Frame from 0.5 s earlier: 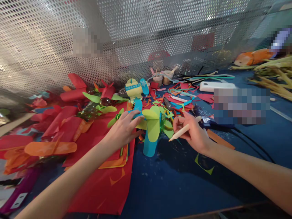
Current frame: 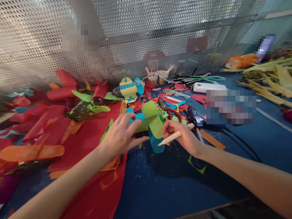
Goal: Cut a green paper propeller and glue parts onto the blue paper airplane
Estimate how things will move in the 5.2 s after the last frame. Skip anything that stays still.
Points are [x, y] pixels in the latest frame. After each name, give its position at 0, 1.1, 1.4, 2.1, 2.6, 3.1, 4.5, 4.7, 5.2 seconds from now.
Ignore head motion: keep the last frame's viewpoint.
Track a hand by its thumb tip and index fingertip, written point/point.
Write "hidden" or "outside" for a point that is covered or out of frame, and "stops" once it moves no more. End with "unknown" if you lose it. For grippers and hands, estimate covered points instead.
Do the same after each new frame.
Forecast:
left hand: [145, 137]/[141, 124] [148, 147]/[160, 141] [146, 148]/[159, 143] [145, 149]/[160, 142] [147, 148]/[159, 143] [146, 148]/[161, 142] stops
right hand: [170, 122]/[166, 135] [175, 124]/[163, 136] [176, 123]/[163, 137] [166, 132]/[162, 133] [172, 129]/[160, 134] [166, 126]/[163, 133] [166, 129]/[172, 133] [165, 132]/[172, 135] [163, 132]/[169, 136]

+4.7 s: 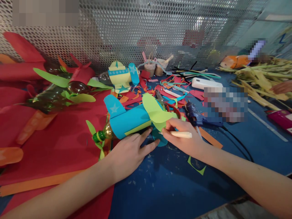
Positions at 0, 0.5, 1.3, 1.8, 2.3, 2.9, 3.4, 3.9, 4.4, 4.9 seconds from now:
white marker pen: [177, 134] [175, 134] [178, 132] [177, 132] [175, 131] [183, 129] [180, 140] [178, 132] [175, 129] [175, 130]
right hand: [164, 130]/[172, 134] [161, 131]/[169, 135] [166, 128]/[173, 132] [166, 128]/[172, 133] [159, 129]/[167, 131] [182, 113]/[174, 131] [176, 130]/[170, 144] [167, 127]/[169, 131] [164, 126]/[165, 129] [164, 126]/[165, 129]

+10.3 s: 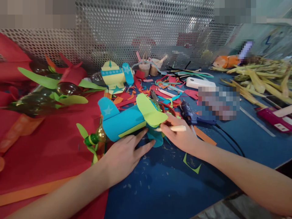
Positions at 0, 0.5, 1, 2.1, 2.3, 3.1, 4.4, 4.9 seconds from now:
right hand: [162, 126]/[159, 127] [162, 126]/[160, 128] [161, 127]/[161, 129] [161, 127]/[160, 131] [161, 127]/[160, 130] [161, 127]/[163, 131] [163, 127]/[166, 132] [162, 126]/[162, 130]

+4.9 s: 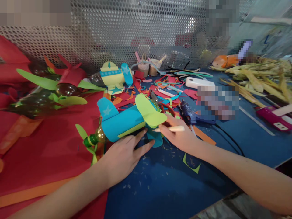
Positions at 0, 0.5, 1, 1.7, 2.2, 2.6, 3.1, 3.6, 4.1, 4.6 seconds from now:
white marker pen: [170, 129] [170, 128] [170, 128] [170, 129] [174, 125] [172, 127] [172, 127] [172, 127] [170, 130] [169, 130]
right hand: [161, 127]/[161, 130] [162, 126]/[166, 130] [162, 126]/[165, 130] [162, 127]/[165, 131] [165, 122]/[169, 127] [163, 125]/[164, 127] [163, 125]/[163, 128] [163, 125]/[161, 127] [160, 128]/[163, 132] [160, 128]/[161, 131]

